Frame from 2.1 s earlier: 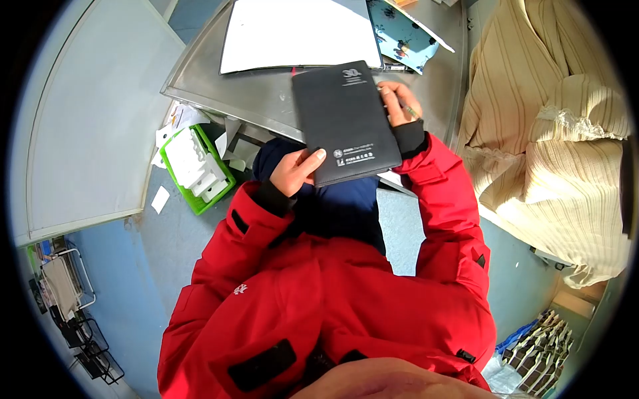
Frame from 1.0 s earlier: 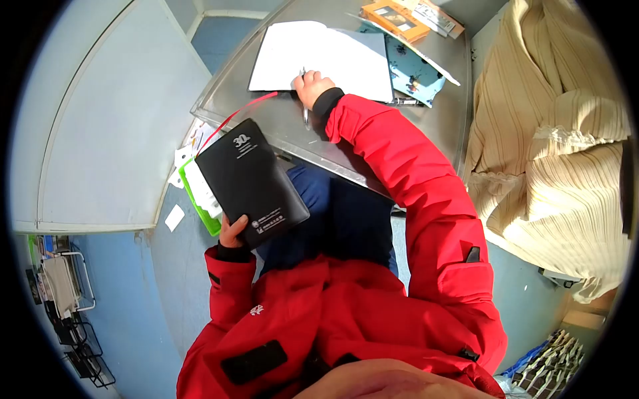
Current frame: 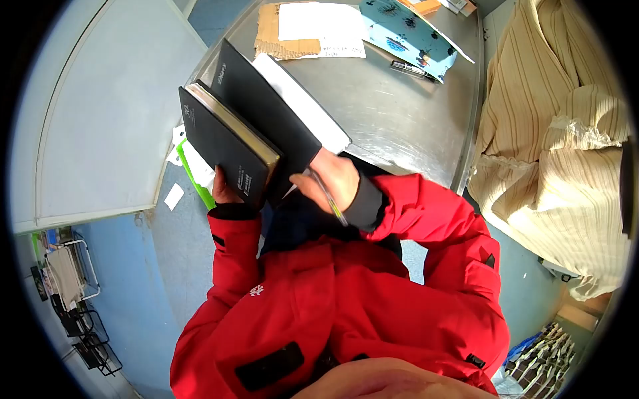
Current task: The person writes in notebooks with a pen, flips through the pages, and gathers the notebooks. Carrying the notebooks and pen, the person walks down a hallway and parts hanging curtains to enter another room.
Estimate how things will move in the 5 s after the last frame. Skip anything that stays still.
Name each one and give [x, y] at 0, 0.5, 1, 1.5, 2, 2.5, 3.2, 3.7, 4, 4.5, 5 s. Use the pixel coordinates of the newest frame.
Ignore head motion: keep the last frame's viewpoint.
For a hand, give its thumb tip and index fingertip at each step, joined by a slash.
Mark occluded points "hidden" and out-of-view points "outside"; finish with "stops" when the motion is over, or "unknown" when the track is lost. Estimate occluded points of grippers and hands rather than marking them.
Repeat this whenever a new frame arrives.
black notebook with 30th logo: [228, 146] [224, 146] [240, 137] [248, 128] [255, 124] [257, 119] [232, 79] [254, 104] [228, 84] [211, 86] [53, 259]
large black diary: [280, 112] [263, 111] [285, 114] [290, 100] [280, 101] [279, 94] [296, 158] [294, 99] [283, 73] [256, 50] hidden
clear ballpoint pen: [327, 197] [410, 82] [406, 69] [362, 30] hidden hidden [329, 87] [401, 41] [387, 54] outside hidden
black marker: [409, 69] [401, 63] [395, 60] hidden hidden hidden [344, 128] [363, 61] [380, 65] [332, 31] hidden
small white spiral notepad: [318, 21] [318, 21] [318, 21] [318, 21] [318, 21] [316, 10] [257, 121] [247, 137] [198, 124] [219, 154] [114, 297]
left hand: [213, 167]/[233, 145] [209, 168]/[218, 151] [221, 151]/[226, 135] [228, 141]/[241, 127] [236, 130]/[246, 120] [238, 132]/[217, 120] [226, 134]/[230, 116] [220, 129]/[229, 114] [178, 103]/[194, 87] [174, 123]/[180, 118] [62, 318]/[73, 289]
right hand: [296, 181]/[297, 160] [384, 65]/[378, 58] [400, 66]/[395, 55] [356, 27]/[372, 21] [382, 12]/[376, 18] [355, 1]/[361, 1] [287, 93]/[287, 84] [360, 5]/[351, 7] [361, 36]/[359, 39] outside unknown

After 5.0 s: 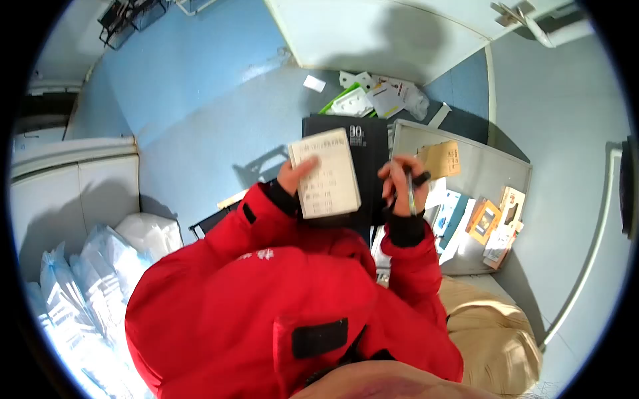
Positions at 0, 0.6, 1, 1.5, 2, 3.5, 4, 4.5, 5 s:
black notebook with 30th logo: [344, 160] [226, 56] [212, 48] [214, 63] [195, 64] [203, 60] [202, 60] [198, 64] [198, 65]
large black diary: [376, 170] [245, 23] [217, 17] [222, 28] [200, 28] [196, 30] [192, 30] [189, 34] [189, 35]
clear ballpoint pen: [410, 190] [215, 81] [233, 52] [240, 63] [227, 78] [197, 88] [189, 85] [191, 83] [182, 88]
black marker: [411, 186] [216, 71] [225, 38] [223, 53] [210, 69] [182, 74] [177, 73] [182, 70] [172, 76]
small white spiral notepad: [324, 174] [217, 92] [223, 86] [231, 98] [223, 108] [219, 114] stops
left hand: [313, 157]/[322, 154] [165, 109]/[203, 71] [173, 124]/[193, 78] [189, 119]/[202, 88] [197, 93]/[190, 89] [191, 109]/[189, 99] [186, 104]/[187, 94] [185, 100]/[188, 93] [185, 95]/[188, 91]
right hand: [398, 163]/[394, 155] [211, 75]/[194, 71] [223, 50]/[209, 49] [223, 81]/[212, 74] [213, 97]/[195, 87] [178, 101]/[166, 90] [173, 102]/[163, 91] [175, 99]/[168, 90] [167, 106]/[161, 95]

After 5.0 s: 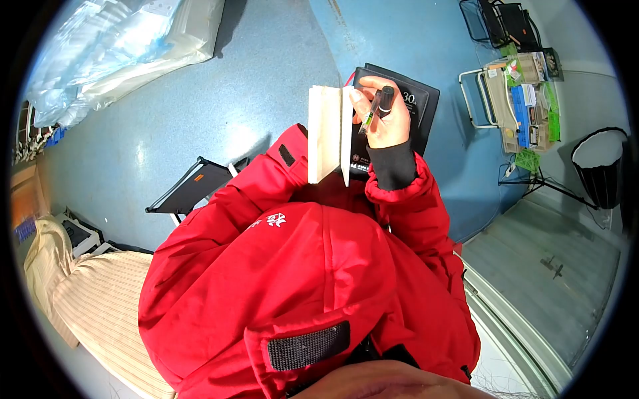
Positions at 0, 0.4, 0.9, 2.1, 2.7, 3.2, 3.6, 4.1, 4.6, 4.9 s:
black notebook with 30th logo: [392, 125] [393, 123] [390, 122] [381, 67] [377, 75] [377, 89] [374, 87] [374, 131] [377, 105] [371, 122]
large black diary: [429, 115] [430, 113] [427, 111] [411, 109] [413, 101] [415, 99] [408, 98] [395, 157] [403, 84] [390, 143]
clear ballpoint pen: [369, 114] [374, 114] [375, 107] [335, 131] [338, 103] [348, 132] [368, 133] [426, 83] [363, 88] [417, 57]
black marker: [385, 101] [389, 102] [389, 94] [349, 115] [355, 81] [350, 104] [364, 100] [411, 82] [372, 64] [404, 40]
small white spiral notepad: [329, 134] [330, 132] [332, 130] [342, 109] [347, 116] [347, 144] [343, 147] [345, 92] [345, 109] [354, 97]
left hand: [359, 109]/[363, 111] [351, 104]/[361, 109] [345, 103]/[358, 102] [339, 116]/[341, 103] [337, 110]/[343, 98] [342, 113]/[350, 91] [342, 110]/[348, 89] [349, 93]/[359, 83] [345, 103]/[354, 92] [335, 85]/[345, 74]
right hand: [350, 96]/[364, 84] [355, 95]/[367, 85] [356, 89]/[368, 78] [329, 120]/[348, 101] [333, 94]/[353, 77] [336, 112]/[347, 98] [347, 116]/[357, 106] [397, 64]/[392, 69] [345, 71]/[361, 67] [380, 38]/[375, 49]

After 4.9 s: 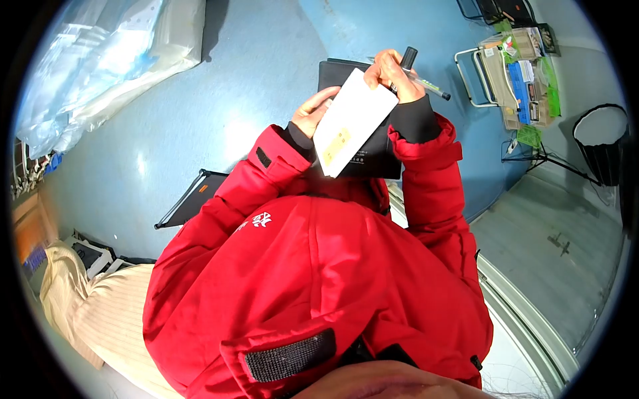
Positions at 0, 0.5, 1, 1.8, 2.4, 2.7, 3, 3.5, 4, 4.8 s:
black notebook with 30th logo: [371, 140] [388, 48] outside outside hidden hidden hidden hidden hidden hidden
large black diary: [392, 162] [430, 70] outside outside hidden hidden hidden hidden hidden hidden
clear ballpoint pen: [421, 82] [472, 57] outside hidden hidden hidden hidden hidden hidden hidden
black marker: [406, 62] [460, 55] outside hidden hidden hidden hidden hidden hidden hidden
small white spiral notepad: [353, 122] [388, 59] outside outside hidden hidden hidden hidden hidden hidden
left hand: [331, 103]/[341, 89] [369, 48]/[368, 30] outside outside unknown
right hand: [380, 61]/[374, 72] [446, 40]/[441, 38] outside unknown

